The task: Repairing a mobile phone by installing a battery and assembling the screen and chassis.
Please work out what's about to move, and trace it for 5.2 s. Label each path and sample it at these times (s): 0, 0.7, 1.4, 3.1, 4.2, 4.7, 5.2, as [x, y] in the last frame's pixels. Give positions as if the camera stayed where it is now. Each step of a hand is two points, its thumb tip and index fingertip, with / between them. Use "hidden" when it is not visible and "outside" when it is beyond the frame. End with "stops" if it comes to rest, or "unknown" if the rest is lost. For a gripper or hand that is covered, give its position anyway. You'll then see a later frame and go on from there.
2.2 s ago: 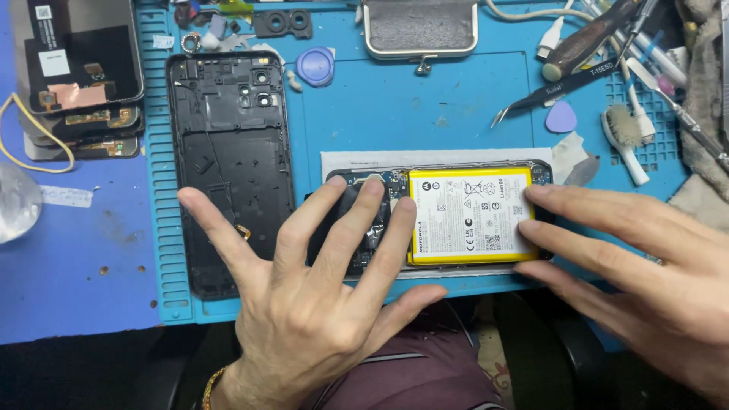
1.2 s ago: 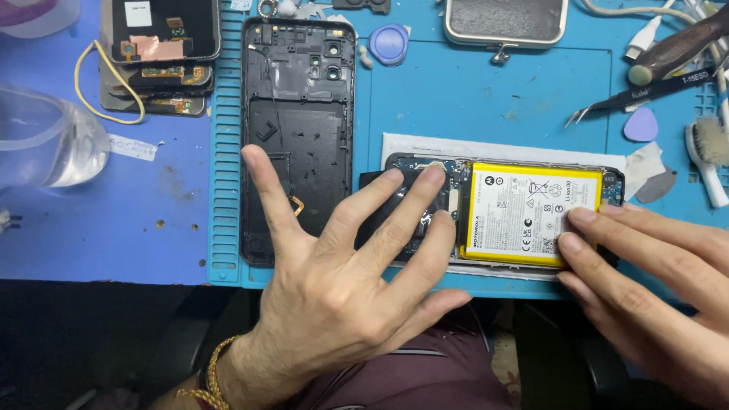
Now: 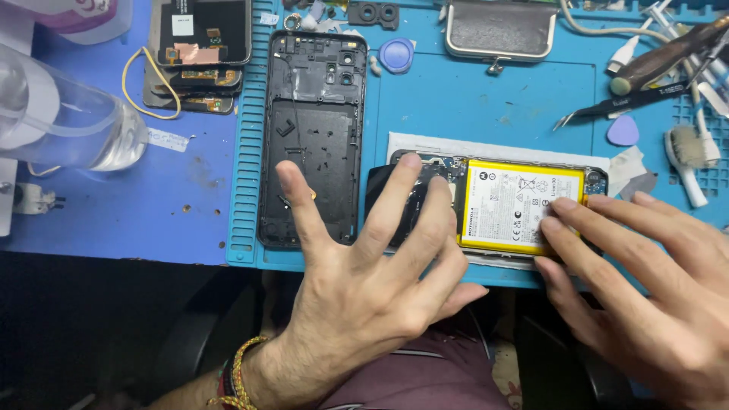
left hand: [504, 284]/[445, 237] [470, 298]/[445, 226] [487, 339]/[451, 215] unknown
right hand: [544, 264]/[547, 232] [564, 274]/[555, 240] [583, 249]/[576, 215] unknown

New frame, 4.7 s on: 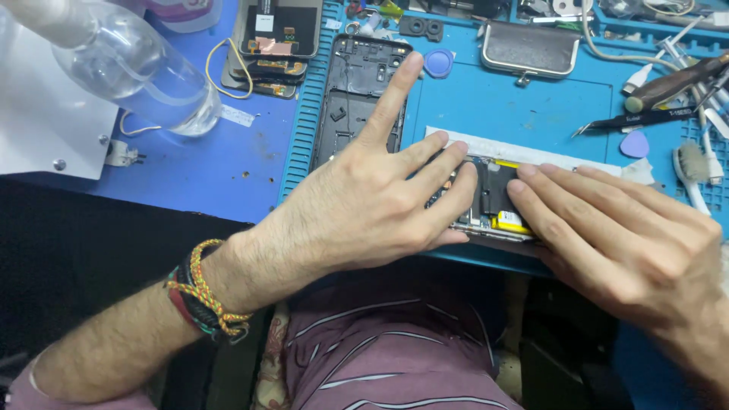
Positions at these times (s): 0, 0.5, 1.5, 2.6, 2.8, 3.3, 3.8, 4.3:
small button with orange flex cable: [347, 172] [347, 172] [347, 172] [407, 156] [418, 153] [627, 247] [515, 246] [526, 252]
left hand: [482, 222]/[467, 165] [437, 202]/[448, 179] [261, 158]/[250, 190] [249, 151]/[239, 185] [254, 149]/[246, 183] [369, 189]/[372, 189] [428, 224]/[447, 218] [430, 225]/[448, 220]
right hand: [536, 225]/[513, 188] [506, 248]/[502, 200] [470, 125]/[446, 98] [336, 159]/[324, 148] [415, 133]/[410, 133] [613, 237]/[589, 215] [559, 308]/[502, 288] [590, 313]/[547, 295]

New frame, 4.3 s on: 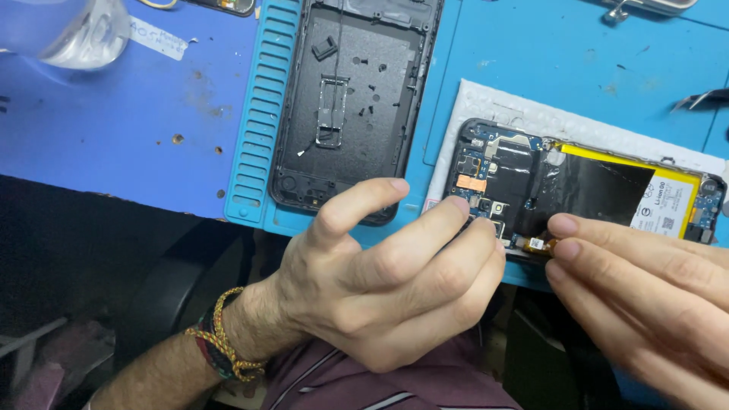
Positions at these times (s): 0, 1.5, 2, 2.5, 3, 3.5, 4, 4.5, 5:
opened smartphone with yellow-edged battery: [584, 198] [584, 198] [584, 198] [584, 198] [584, 198] [570, 236] [578, 258] [633, 214] [628, 139]
small button with orange flex cable: [542, 245] hidden hidden [546, 257] [544, 255] [542, 272] [562, 295] [666, 219] [722, 146]
left hand: [472, 285]/[490, 256] [475, 308]/[496, 278] [480, 292]/[506, 257] [461, 289]/[517, 240] [511, 277]/[554, 213] [512, 318]/[572, 177] [547, 297]/[589, 188] [589, 236]/[664, 135] outside

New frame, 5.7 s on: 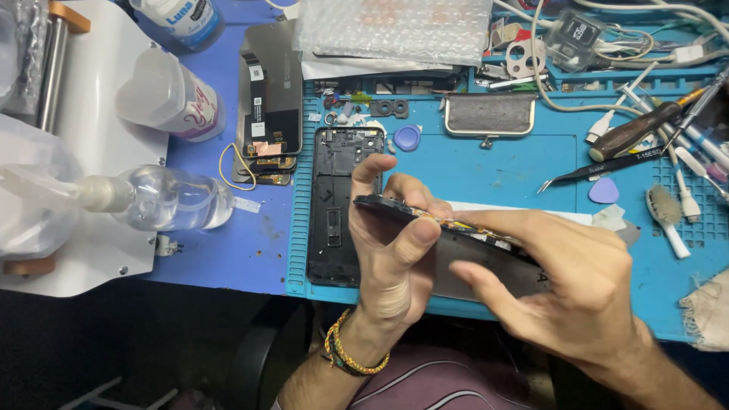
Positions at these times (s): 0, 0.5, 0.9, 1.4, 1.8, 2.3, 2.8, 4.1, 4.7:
opened smartphone with yellow-edged battery: [453, 228] [454, 239] [455, 241] [456, 281] [476, 274] [459, 225] [463, 219] [443, 203] [443, 200]
small button with orange flex cable: [456, 224] [458, 240] [453, 243] [485, 305] [492, 292] hidden hidden hidden hidden
left hand: [432, 226]/[389, 166] [441, 244]/[395, 171] [445, 250]/[397, 178] [449, 351]/[411, 222] [484, 342]/[432, 225] [470, 216]/[400, 151] [462, 205]/[395, 158] [466, 184]/[394, 148] [463, 178]/[395, 143]
right hand: [463, 260]/[472, 220] [484, 232]/[481, 237] [486, 243]/[481, 240] [533, 354]/[497, 311] [540, 345]/[509, 301] [468, 231]/[504, 211] [491, 215]/[512, 205] [493, 189]/[502, 188] [494, 177]/[499, 179]

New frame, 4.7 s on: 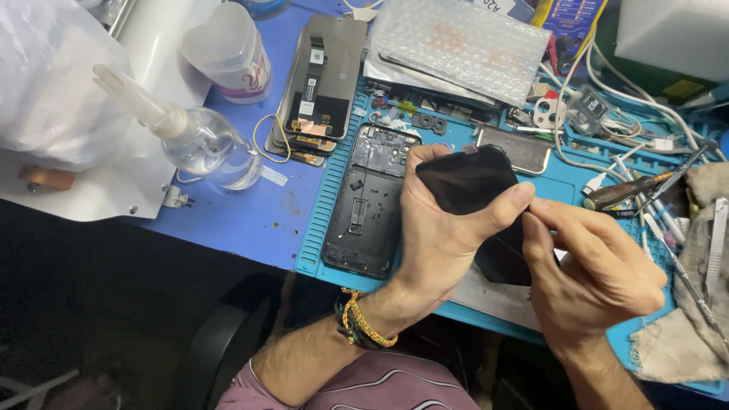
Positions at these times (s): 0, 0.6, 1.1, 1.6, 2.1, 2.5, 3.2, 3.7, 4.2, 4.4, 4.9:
opened smartphone with yellow-edged battery: [487, 212] [489, 213] [489, 214] [490, 215] [488, 214] [488, 214] [487, 214] [487, 213] [489, 209] [497, 163] [510, 108]
left hand: [523, 195]/[455, 154] [522, 189]/[462, 152] [524, 186]/[465, 151] [521, 186]/[464, 156] [519, 186]/[462, 155] [518, 186]/[462, 154] [516, 186]/[460, 152] [518, 187]/[452, 147] [520, 181]/[456, 140] [529, 128]/[468, 94] [553, 69]/[477, 38]
right hand: [534, 202]/[540, 203] [539, 198]/[541, 197] [540, 197]/[540, 196] [537, 197]/[536, 196] [536, 198]/[536, 194] [537, 197]/[537, 192] [537, 198]/[538, 192] [541, 198]/[542, 194] [548, 185]/[548, 182] [552, 133]/[557, 124] [561, 87]/[569, 79]

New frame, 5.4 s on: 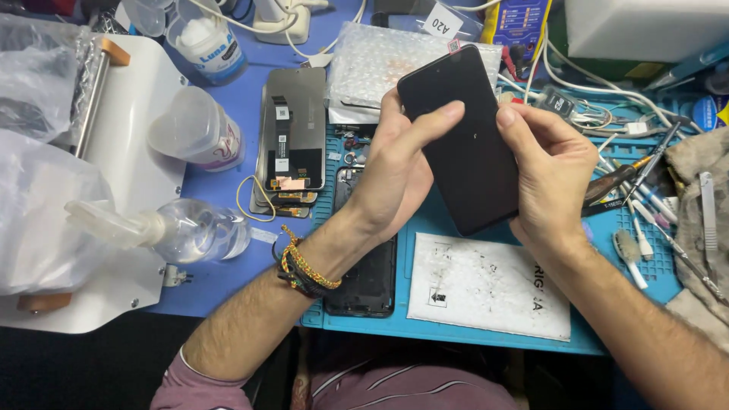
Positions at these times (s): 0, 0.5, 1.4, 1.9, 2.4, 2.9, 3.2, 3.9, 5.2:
opened smartphone with yellow-edged battery: [465, 140] [454, 146] [464, 131] [448, 113] [459, 116] [472, 110] [474, 110] [436, 135] [429, 133]
left hand: [453, 110]/[437, 84] [484, 147]/[429, 98] [464, 126]/[437, 83] [446, 102]/[421, 61] [398, 82]/[418, 47] [369, 84]/[358, 55] [385, 77]/[406, 57] [366, 75]/[488, 99] [364, 80]/[471, 97]
right hand: [504, 110]/[505, 106] [495, 124]/[498, 119] [522, 121]/[516, 115] [485, 154]/[494, 143] [493, 153]/[499, 152] [498, 151]/[510, 150] [500, 154]/[513, 151] [479, 180]/[482, 170] [478, 165]/[472, 168]

